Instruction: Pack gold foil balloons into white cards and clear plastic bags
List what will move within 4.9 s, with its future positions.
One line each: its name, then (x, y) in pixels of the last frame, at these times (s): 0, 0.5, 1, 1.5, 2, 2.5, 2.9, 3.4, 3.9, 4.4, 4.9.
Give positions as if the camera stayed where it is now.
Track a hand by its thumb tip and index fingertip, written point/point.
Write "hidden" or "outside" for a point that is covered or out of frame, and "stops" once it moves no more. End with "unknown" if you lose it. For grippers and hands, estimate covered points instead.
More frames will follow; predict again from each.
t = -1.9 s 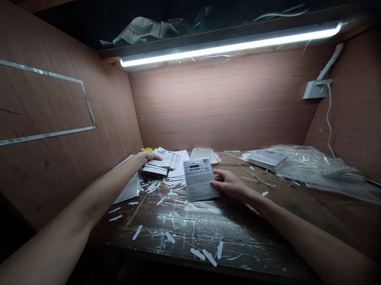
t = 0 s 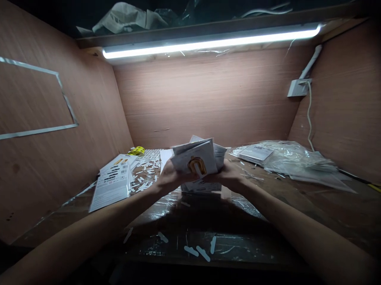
stack of bagged white balloon cards: (198, 162) (198, 172) (196, 188) (195, 188) (196, 189) (197, 188) (199, 187) (199, 187) (200, 187) (196, 185) (199, 170)
left hand: (197, 174)/(191, 161) (202, 184)/(195, 169) (192, 198)/(191, 178) (194, 200)/(191, 178) (193, 201)/(190, 178) (194, 201)/(190, 178) (195, 200)/(191, 178) (196, 200)/(191, 178) (196, 204)/(190, 179) (190, 204)/(185, 167) (184, 169)/(175, 162)
right hand: (205, 181)/(203, 168) (199, 191)/(197, 175) (202, 193)/(200, 177) (202, 194)/(201, 180) (202, 195)/(201, 180) (201, 194)/(199, 178) (200, 193)/(199, 177) (201, 191)/(199, 178) (201, 192)/(200, 178) (203, 188)/(200, 176) (214, 170)/(211, 168)

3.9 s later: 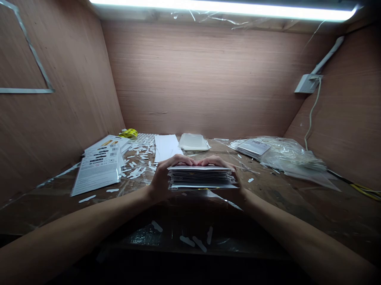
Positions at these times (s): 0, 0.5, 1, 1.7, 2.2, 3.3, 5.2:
stack of bagged white balloon cards: (202, 177) (199, 174) (203, 159) (202, 162) (199, 162) (204, 169) (202, 162)
left hand: (198, 194)/(193, 167) (193, 194)/(189, 153) (187, 155)/(177, 147) (188, 161)/(192, 164) (181, 151)/(181, 149) (195, 174)/(191, 177) (198, 178)/(193, 158)
right hand: (202, 182)/(202, 167) (206, 178)/(204, 165) (217, 160)/(216, 157) (216, 165)/(211, 160) (216, 166)/(211, 159) (208, 171)/(206, 166) (199, 175)/(200, 163)

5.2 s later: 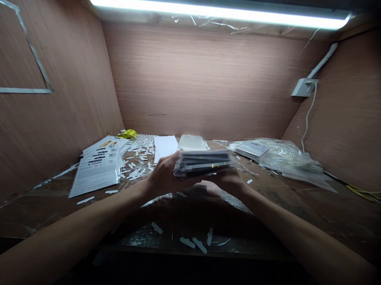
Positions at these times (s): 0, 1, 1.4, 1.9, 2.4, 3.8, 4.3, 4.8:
stack of bagged white balloon cards: (202, 163) (196, 167) (196, 161) (204, 152) (217, 142) (222, 144) (219, 145) (224, 168)
left hand: (199, 180)/(194, 159) (196, 175)/(190, 157) (197, 168)/(191, 151) (202, 165)/(192, 146) (192, 162)/(193, 158) (197, 178)/(199, 182) (193, 182)/(193, 186) (194, 172)/(193, 174)
right hand: (199, 176)/(200, 164) (197, 162)/(194, 124) (198, 170)/(195, 156) (207, 176)/(203, 162) (220, 160)/(220, 146) (220, 166)/(219, 151) (218, 168)/(216, 154) unknown

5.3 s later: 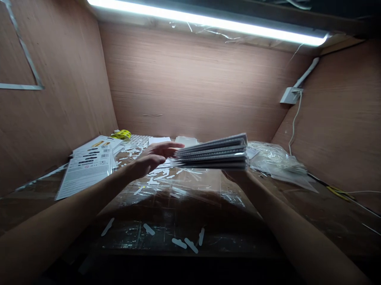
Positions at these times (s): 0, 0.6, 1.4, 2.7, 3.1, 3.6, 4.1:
stack of bagged white balloon cards: (215, 159) (212, 146) (211, 147) (205, 175) (202, 176) (192, 163) (192, 167)
clear plastic bag: hidden hidden hidden hidden (193, 144) (196, 106) hidden
left hand: (174, 163)/(185, 149) (190, 171)/(187, 157) (188, 160)/(182, 147) (184, 175)/(195, 161) (178, 165)/(191, 162) (181, 179)/(196, 165) (166, 136)/(174, 144)

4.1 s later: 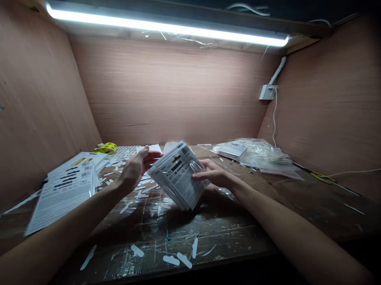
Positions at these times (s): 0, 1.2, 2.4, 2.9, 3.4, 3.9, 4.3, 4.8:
stack of bagged white balloon cards: (179, 175) (181, 164) (177, 167) (194, 156) (190, 166) (178, 200) (180, 217) (184, 214)
clear plastic bag: hidden hidden (180, 200) (158, 180) (156, 151) (158, 135) (169, 137) (165, 136)
left hand: (149, 146)/(159, 153) (166, 152)/(165, 156) (182, 174)/(176, 164) (164, 165)/(154, 169) (154, 160)/(149, 163) (164, 158)/(160, 152) (171, 163)/(171, 162) (170, 163)/(170, 165)
right hand: (193, 178)/(187, 171) (197, 171)/(192, 164) (189, 167)/(182, 164) (201, 150)/(197, 152) (196, 157)/(193, 161) (181, 182)/(175, 185) (179, 194)/(176, 193) (184, 192)/(177, 165)

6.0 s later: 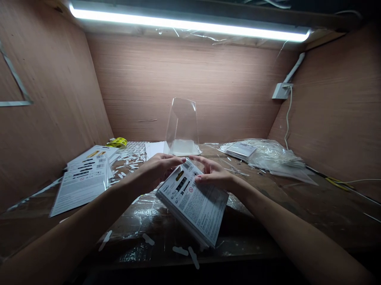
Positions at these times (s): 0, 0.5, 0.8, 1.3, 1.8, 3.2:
stack of bagged white balloon cards: (193, 200) (197, 191) (197, 193) (189, 169) (185, 161) (185, 167)
clear plastic bag: (183, 127) (178, 137) (176, 143) (156, 146) (160, 135) hidden
left hand: (190, 162)/(191, 166) (187, 168)/(186, 174) (186, 175)/(182, 177) (177, 162)/(176, 163) (179, 166)/(180, 164) (179, 167)/(185, 164)
right hand: (195, 182)/(190, 157) (196, 173)/(195, 156) (194, 175)/(195, 163) (187, 183)/(176, 168) (196, 170)/(189, 160) (200, 174)/(188, 164)

